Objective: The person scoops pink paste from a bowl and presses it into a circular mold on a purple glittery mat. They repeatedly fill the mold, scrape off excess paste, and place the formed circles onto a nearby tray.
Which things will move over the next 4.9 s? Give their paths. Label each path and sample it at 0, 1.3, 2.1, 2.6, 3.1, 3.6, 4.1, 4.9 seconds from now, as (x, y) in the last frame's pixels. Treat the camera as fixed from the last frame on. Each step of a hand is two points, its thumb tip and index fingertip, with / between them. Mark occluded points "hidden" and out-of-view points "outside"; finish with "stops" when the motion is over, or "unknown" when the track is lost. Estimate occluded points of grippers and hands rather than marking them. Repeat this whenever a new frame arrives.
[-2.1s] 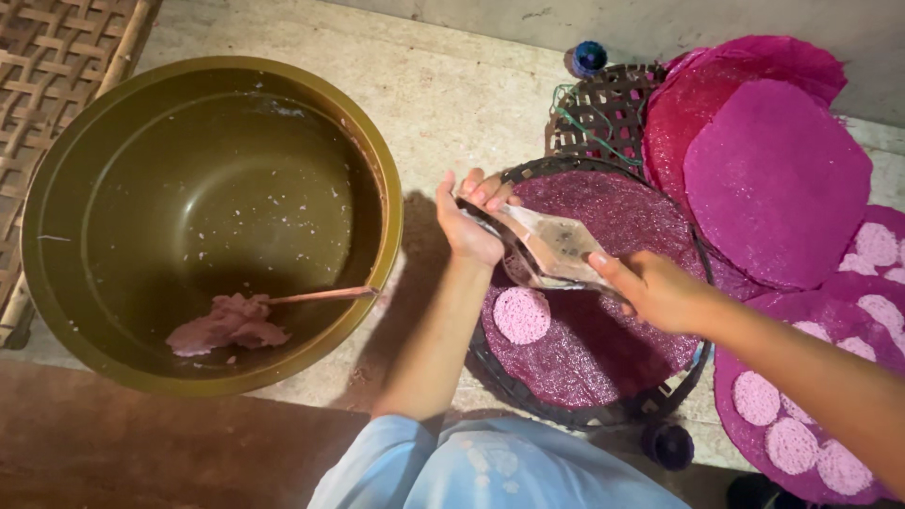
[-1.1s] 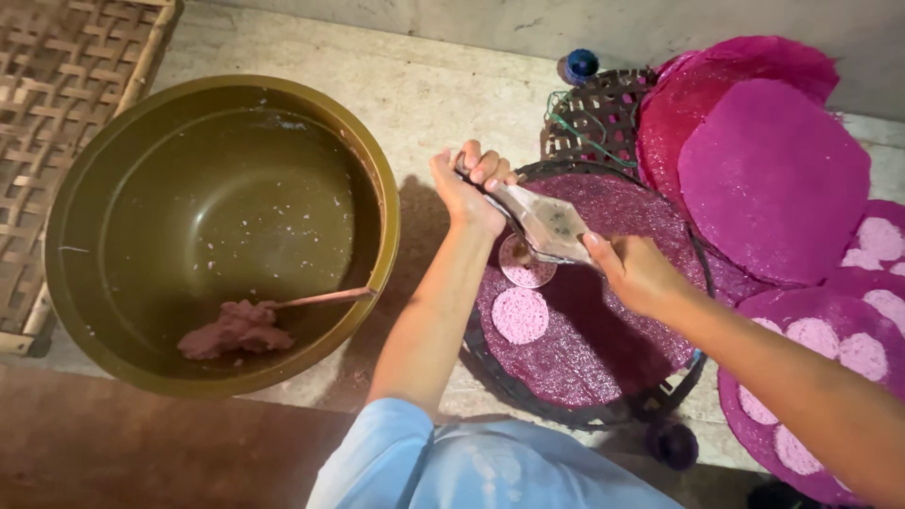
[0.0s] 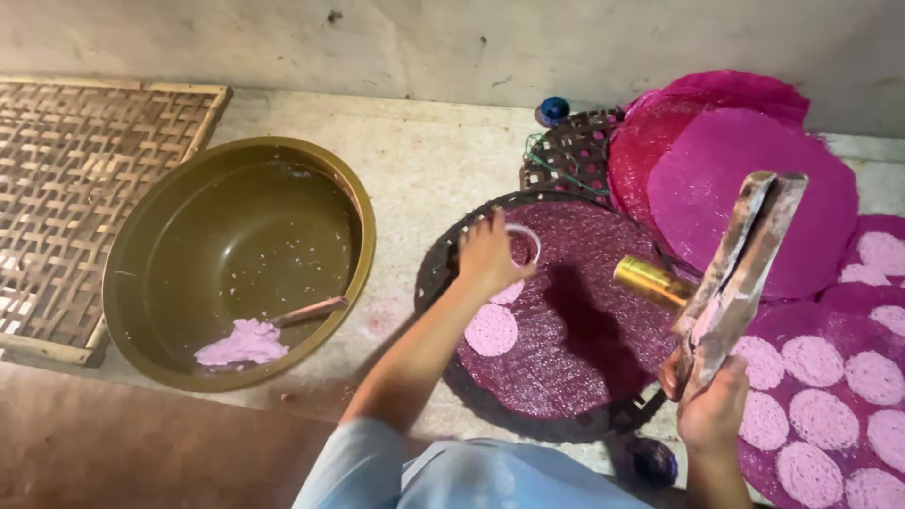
wooden press half with brass barrel: (696, 304) (141, 399) (80, 360) (54, 332) (78, 331) (97, 311) (80, 277) (28, 285)
wooden press half with white plunger: (733, 300) (294, 373) (81, 291) (54, 267) (108, 252) (113, 251) (54, 195) (56, 190)
wooden scooping stick: (304, 312) (304, 312) (274, 341) (255, 363) (258, 293) (190, 293) (240, 303) (214, 196)
lump of pink paste: (242, 345) hidden (235, 361) (202, 361) (173, 369) stops
left hand: (537, 272)/(492, 205) (130, 446)/(184, 424) (110, 312)/(101, 294) (90, 319)/(68, 290) (104, 316)/(65, 265) (120, 300)/(140, 284) (103, 266)/(71, 238) (67, 315)/(85, 284)
right hand: (747, 362)/(678, 354) (358, 319)/(329, 318) (283, 350)/(277, 344) (249, 392)/(251, 359) (236, 297)/(250, 291) (190, 306)/(169, 283) (226, 320)/(230, 313) (195, 218)/(176, 190)

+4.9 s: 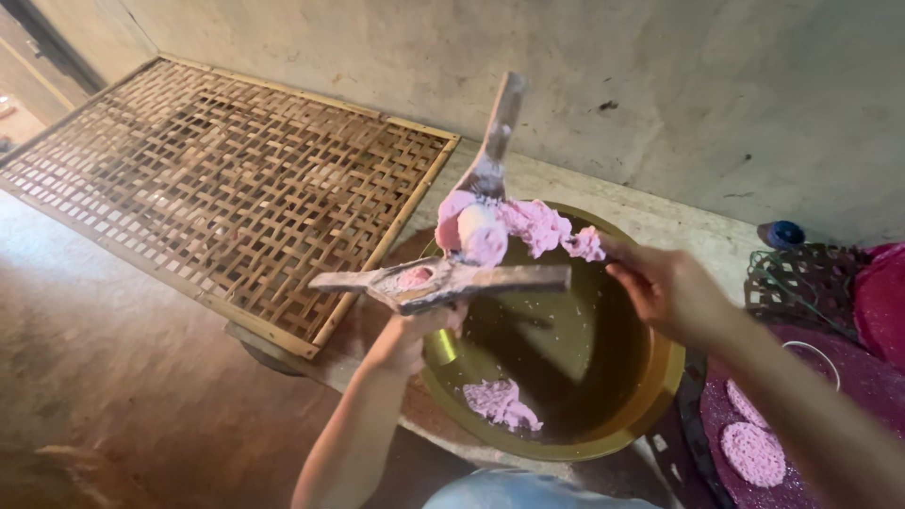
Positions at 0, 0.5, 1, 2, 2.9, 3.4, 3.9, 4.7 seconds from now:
wooden press half with brass barrel: (420, 284) (491, 275) (426, 250) (484, 326) (460, 318) (420, 294) (428, 282) (437, 267)
wooden press half with white plunger: (478, 209) (515, 191) (427, 171) (531, 277) (502, 254) (437, 233) (434, 212) (434, 205)
wooden scooping stick: (605, 252) (549, 279) (562, 316) (640, 320) (557, 307) (581, 292) (545, 316) (518, 351)
left hand: (450, 322)/(457, 296) (528, 296)/(511, 238) (460, 261)/(411, 205) (509, 351)/(512, 306) (462, 320)/(455, 277) (420, 269)/(429, 245) (459, 277)/(421, 231) (443, 269)/(420, 226)
right hand: (610, 272)/(591, 240) (548, 296)/(552, 263) (558, 328)/(555, 304) (556, 344)/(554, 336) (621, 342)/(600, 326) (607, 316)/(572, 279) (577, 350)/(548, 297) (541, 375)/(521, 338)

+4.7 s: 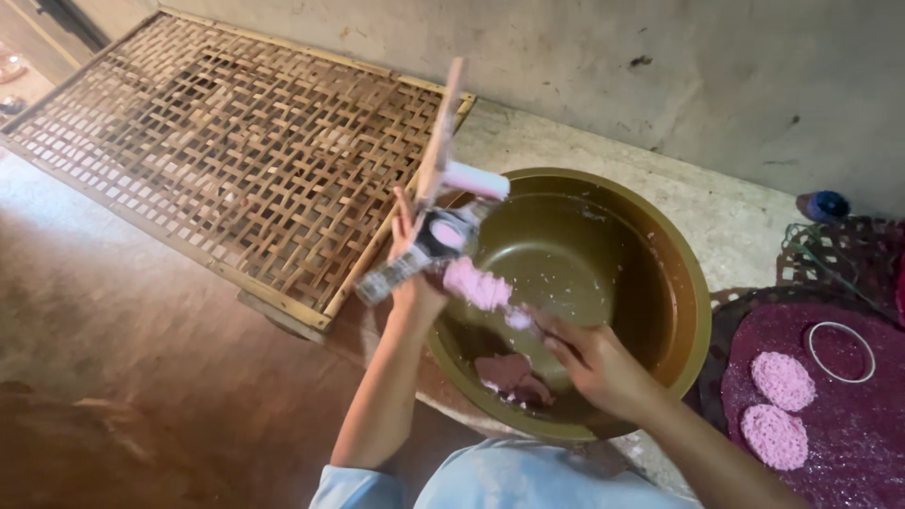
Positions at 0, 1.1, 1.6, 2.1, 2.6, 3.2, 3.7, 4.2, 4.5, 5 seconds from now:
wooden press half with brass barrel: (445, 236) outside outside outside outside outside outside (897, 400) outside (887, 398)
wooden press half with white plunger: (441, 170) outside outside outside outside outside outside outside outside outside
white ring mold: (841, 352) (841, 352) (841, 352) (841, 352) (841, 352) (825, 398) (867, 402) stops
wooden scooping stick: (529, 324) (580, 296) stops
black basket tray with purple glittery mat: (823, 403) (823, 403) (823, 403) (857, 426) outside outside stops
left hand: (452, 238)/(426, 192) outside/(840, 503) (898, 415)/outside (766, 319)/(759, 298) (807, 418)/(774, 342) (832, 452)/(849, 430) (890, 312)/outside (790, 276)/(817, 291) (822, 286)/(842, 298) (799, 278)/(822, 292)
right hand: (553, 349)/(533, 311) outside outside outside outside outside outside outside outside outside

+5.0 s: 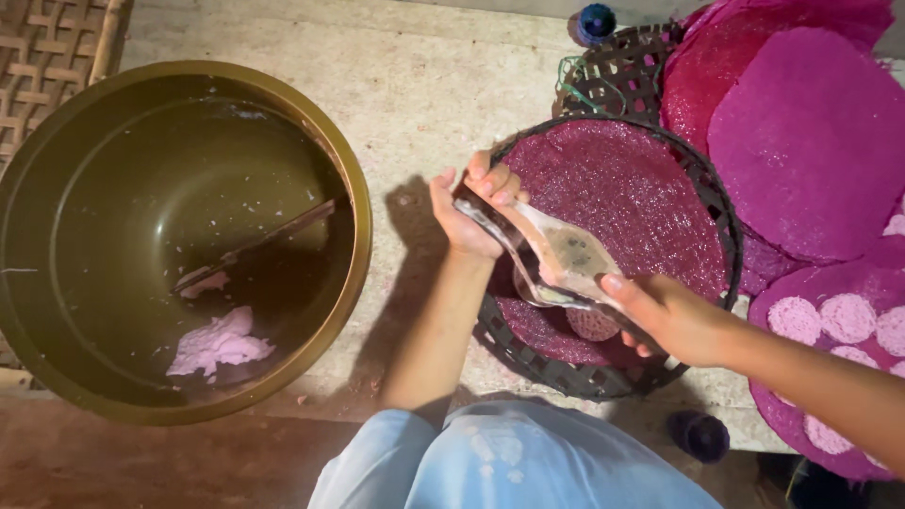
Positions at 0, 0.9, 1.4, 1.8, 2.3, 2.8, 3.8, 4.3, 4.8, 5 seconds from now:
wooden press half with brass barrel: (537, 280) (591, 236) (714, 237) (595, 240) (524, 222) (537, 203) (407, 413) outside outside (12, 371)
wooden press half with white plunger: (571, 256) (651, 241) (779, 255) (635, 218) (542, 192) (557, 178) outside outside outside outside
white ring mold: (534, 283) (534, 283) (538, 221) (522, 220) stops
left hand: (452, 172)/(475, 181) (534, 258)/(530, 207) (541, 259)/(534, 175) (558, 169)/(566, 121) (428, 115)/(442, 136) (453, 100)/(461, 124) (457, 255)/(467, 206) (65, 361)/(89, 309) (18, 387)/(13, 369) (69, 350)/(46, 331)
right hand: (608, 278)/(621, 327) (692, 294)/(622, 276) (809, 318)/(697, 285) (677, 252)/(646, 301) (581, 205)/(609, 256) (593, 192)/(613, 218) outside/(627, 471) outside (153, 266)/(129, 259) (251, 258)/(231, 238)

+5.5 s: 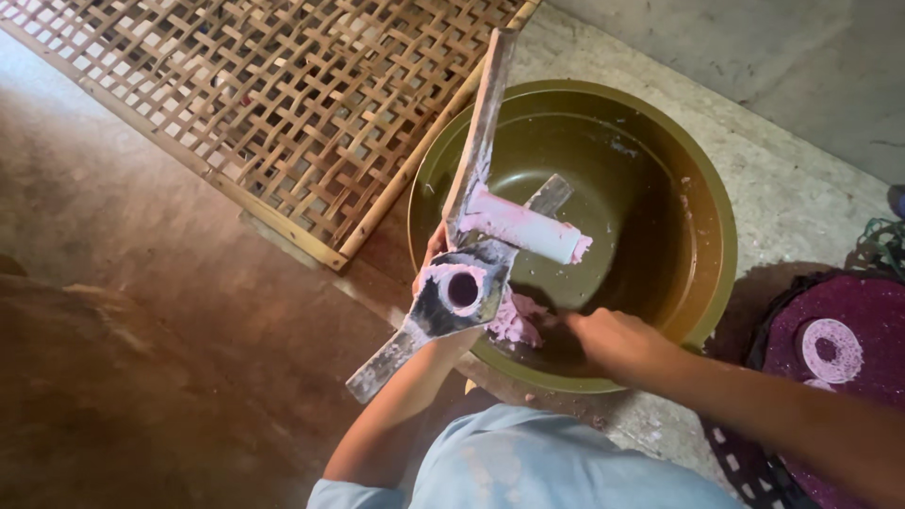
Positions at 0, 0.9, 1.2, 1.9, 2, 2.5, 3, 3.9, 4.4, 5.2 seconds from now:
wooden press half with brass barrel: (461, 291) (517, 277) (517, 284) (494, 279) (517, 261) (486, 231) (500, 214) (425, 162) (767, 452) outside
wooden press half with white plunger: (478, 209) (579, 207) (563, 225) (539, 203) (572, 189) (511, 134) (507, 108) (451, 68) outside outside
wooden scooping stick: (563, 320) (687, 244) (685, 279) (659, 290) (724, 281) (567, 226) (584, 250) (560, 278) (584, 299) (623, 335)
left hand: (502, 276)/(484, 239) (533, 295)/(529, 199) (543, 300)/(532, 229) (544, 292)/(530, 220) (540, 291)/(536, 245) (502, 216)/(468, 163) (506, 224)/(495, 169) (467, 186)/(457, 155) outside/(819, 469) outside
right hand: (591, 347)/(574, 330) (708, 270)/(693, 250) (605, 319)/(597, 308) (725, 325)/(725, 307) (643, 309)/(638, 295) (600, 274)/(587, 206) (590, 269)/(585, 228) (594, 291)/(570, 276) outside outside

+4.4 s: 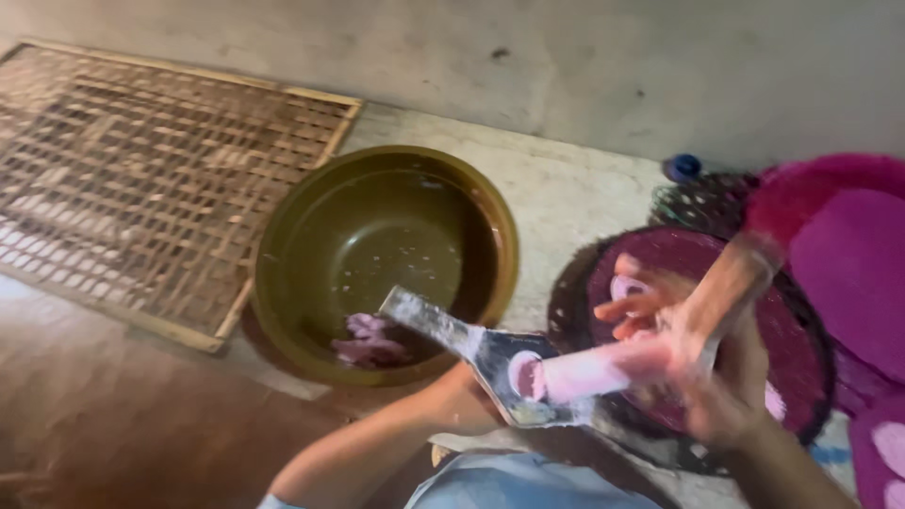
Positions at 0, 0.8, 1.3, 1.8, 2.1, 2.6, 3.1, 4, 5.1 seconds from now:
wooden press half with brass barrel: (520, 378) (746, 334) (695, 270) (687, 273) (773, 288) outside (851, 323) (733, 263) (741, 255)
wooden press half with white plunger: (686, 346) (816, 316) (731, 258) (730, 259) (865, 311) outside outside (763, 246) (764, 237)
white ring mold: (631, 293) (631, 293) (631, 293) (631, 293) (655, 303) (659, 303) (706, 269) (720, 264) (720, 264)
wooden scooping stick: (418, 318) (453, 338) stops
left hand: (549, 419)/(562, 378) (690, 273)/(748, 226) (632, 175)/(650, 180) (633, 161)/(677, 165) (665, 314)/(680, 242) (665, 325)/(683, 262) (752, 279)/(752, 216) (663, 178)/(674, 183) (671, 164)/(680, 174)
right hand: (677, 361)/(653, 268) (856, 369)/(770, 394) (765, 291)/(746, 335) (768, 291)/(722, 326) outside/(814, 314) outside/(896, 366) outside/(862, 379) (799, 257)/(803, 312) (792, 255)/(805, 303)

